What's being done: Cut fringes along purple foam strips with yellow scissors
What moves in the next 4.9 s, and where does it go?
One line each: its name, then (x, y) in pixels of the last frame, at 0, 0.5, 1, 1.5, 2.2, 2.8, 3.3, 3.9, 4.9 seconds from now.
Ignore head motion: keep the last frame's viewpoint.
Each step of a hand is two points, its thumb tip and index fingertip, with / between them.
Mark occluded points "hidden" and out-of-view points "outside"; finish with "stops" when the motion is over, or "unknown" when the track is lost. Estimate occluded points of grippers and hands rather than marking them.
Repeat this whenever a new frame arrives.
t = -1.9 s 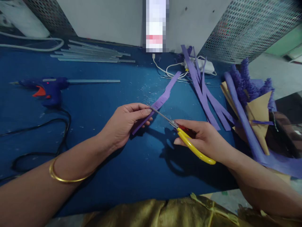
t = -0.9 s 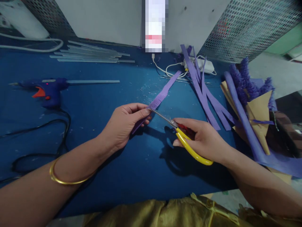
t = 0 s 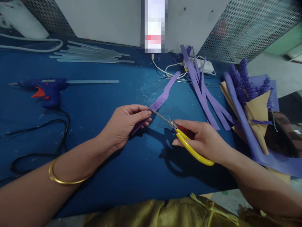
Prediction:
right hand: (172, 143)/(170, 128) (173, 143)/(171, 135) (171, 142)/(169, 125) (171, 143)/(169, 127) (171, 143)/(169, 128) (173, 143)/(170, 131) (172, 142)/(169, 127) stops

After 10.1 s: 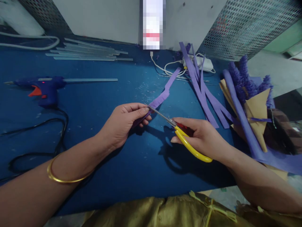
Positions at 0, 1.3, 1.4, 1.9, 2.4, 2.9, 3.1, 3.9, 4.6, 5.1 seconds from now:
yellow-handled scissors: (179, 131) (178, 131) (178, 131) (177, 132) (177, 131) (171, 130) (167, 127) (170, 125) (189, 175) (215, 140)
purple foam strip: (157, 102) (157, 99) (156, 99) (157, 100) (160, 98) (159, 95) (158, 94) (148, 93) (96, 113) (68, 143)
left hand: (152, 110)/(152, 113) (152, 110)/(151, 112) (152, 110)/(151, 112) (153, 112)/(151, 114) (154, 111)/(152, 113) (148, 105)/(149, 107) (147, 102)/(148, 101) (122, 102)/(115, 85) unknown
right hand: (170, 140)/(169, 127) (169, 141)/(168, 124) (169, 141)/(169, 125) (169, 141)/(167, 126) (168, 139)/(172, 135) (163, 135)/(169, 132) (163, 130)/(163, 122) (157, 137)/(154, 125) (184, 211)/(154, 173) (211, 154)/(182, 135)

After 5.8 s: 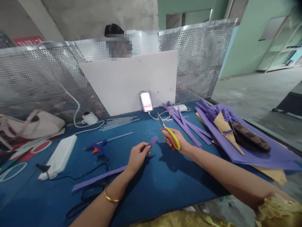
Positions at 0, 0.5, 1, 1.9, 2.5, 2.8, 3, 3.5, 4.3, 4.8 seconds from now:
yellow-handled scissors: (168, 131) (170, 139) (167, 145) (167, 145) (172, 150) stops
purple foam strip: (113, 172) (119, 171) (120, 167) (124, 166) (123, 161) (125, 160) (126, 159) stops
left hand: (152, 145)/(151, 150) (153, 148)/(152, 151) (157, 155)/(157, 160) (162, 146)/(162, 149) (154, 140)/(153, 142) stops
right hand: (162, 132)/(160, 131) (163, 140)/(162, 138) (158, 151)/(158, 144) (162, 149)/(161, 140) (167, 156)/(166, 147) (167, 157)/(167, 146) (166, 158)/(166, 148) stops

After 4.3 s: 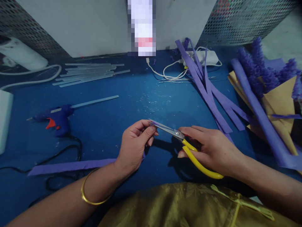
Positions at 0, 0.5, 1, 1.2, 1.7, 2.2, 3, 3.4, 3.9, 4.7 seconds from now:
right hand: (177, 153)/(176, 135) (177, 153)/(176, 136) (178, 154)/(178, 143) (178, 153)/(178, 142) (178, 153)/(178, 142) (177, 154)/(177, 135) (178, 153)/(177, 139) (178, 154)/(179, 141) (179, 153)/(179, 143) (179, 152)/(180, 147)

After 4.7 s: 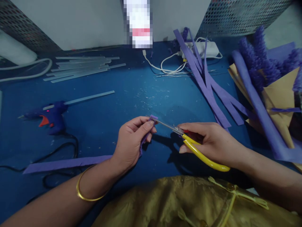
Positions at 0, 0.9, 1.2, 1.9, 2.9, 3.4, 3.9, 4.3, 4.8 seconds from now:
right hand: (177, 148)/(178, 142) (176, 150)/(175, 132) (176, 150)/(176, 136) (176, 149)/(177, 137) (176, 149)/(176, 135) (175, 151)/(175, 135) (176, 149)/(177, 138) (176, 149)/(177, 138) (177, 149)/(178, 141)

